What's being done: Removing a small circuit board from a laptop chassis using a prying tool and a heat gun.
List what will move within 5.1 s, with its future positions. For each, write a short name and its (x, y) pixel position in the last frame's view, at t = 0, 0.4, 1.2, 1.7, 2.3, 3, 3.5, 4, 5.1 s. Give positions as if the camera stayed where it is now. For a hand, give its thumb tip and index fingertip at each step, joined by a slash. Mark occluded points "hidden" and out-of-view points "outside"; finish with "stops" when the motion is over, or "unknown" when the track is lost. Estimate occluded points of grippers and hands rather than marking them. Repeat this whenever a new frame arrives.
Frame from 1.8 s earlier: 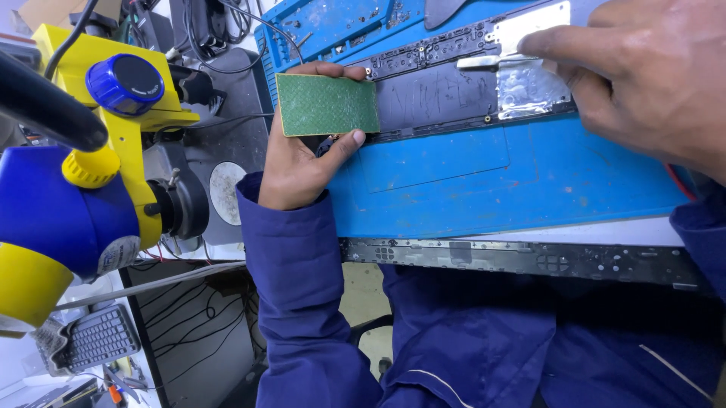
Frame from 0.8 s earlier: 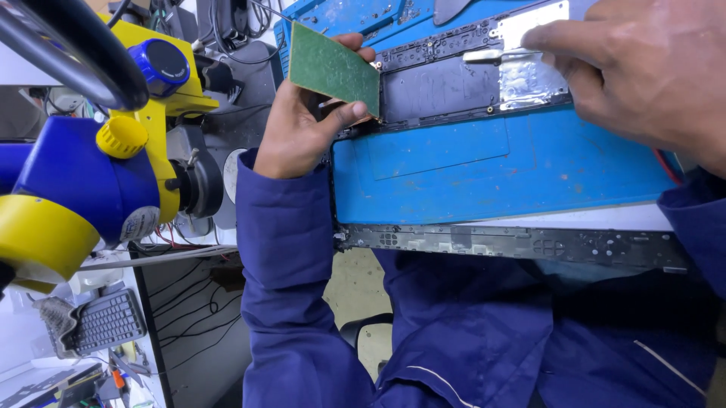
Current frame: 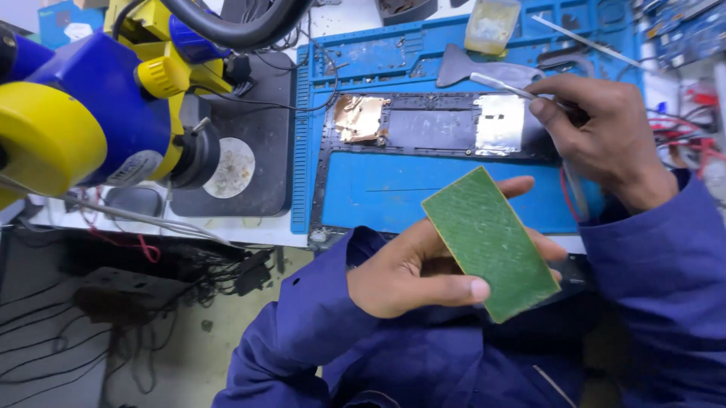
small green circuit board: (490, 244) (527, 292) (483, 283) (541, 282) (535, 274) (537, 271) (538, 255) (497, 270) (493, 273)
thin metal prying tool: (520, 91) outside (589, 397) outside outside (704, 273) (721, 271) (592, 376) (561, 311)
left hand: (491, 283)/(528, 180) (534, 351)/(557, 252) (459, 327)/(476, 258) (451, 284)/(493, 253) (460, 258)/(493, 273) (466, 250)/(488, 269) (473, 263)/(489, 223) (449, 279)/(486, 212) (464, 311)/(473, 246)
right hand: (541, 103)/(534, 91) (674, 268)/(725, 242) (579, 359)/(568, 321) (644, 294)/(671, 274) (633, 273)/(631, 251) (625, 268)/(621, 251) (626, 261)/(646, 248) (589, 305)/(561, 311) (531, 300)/(537, 270)

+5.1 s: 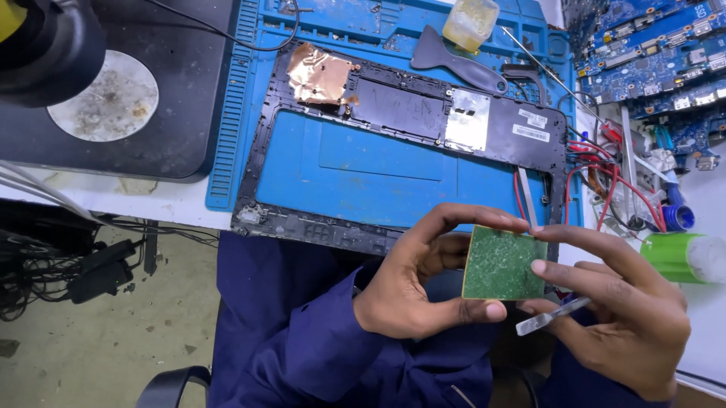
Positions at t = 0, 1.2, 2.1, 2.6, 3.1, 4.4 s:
small green circuit board: (505, 264) (541, 291) (560, 277) (543, 282) (543, 280) (487, 232)
thin metal prying tool: (566, 309) (672, 359) (715, 327) (697, 350) hidden (633, 322)
left hand: (500, 308)/(503, 226) (488, 315)/(505, 236) (517, 317)/(514, 223) (496, 304)/(511, 234) (497, 310)/(514, 236) (474, 262)/(457, 186)
right hand: (526, 298)/(540, 264) (589, 363)/(641, 271) (645, 279)/(668, 249) (671, 351)/(707, 273) (643, 255)/(651, 178) (559, 299)/(601, 248)

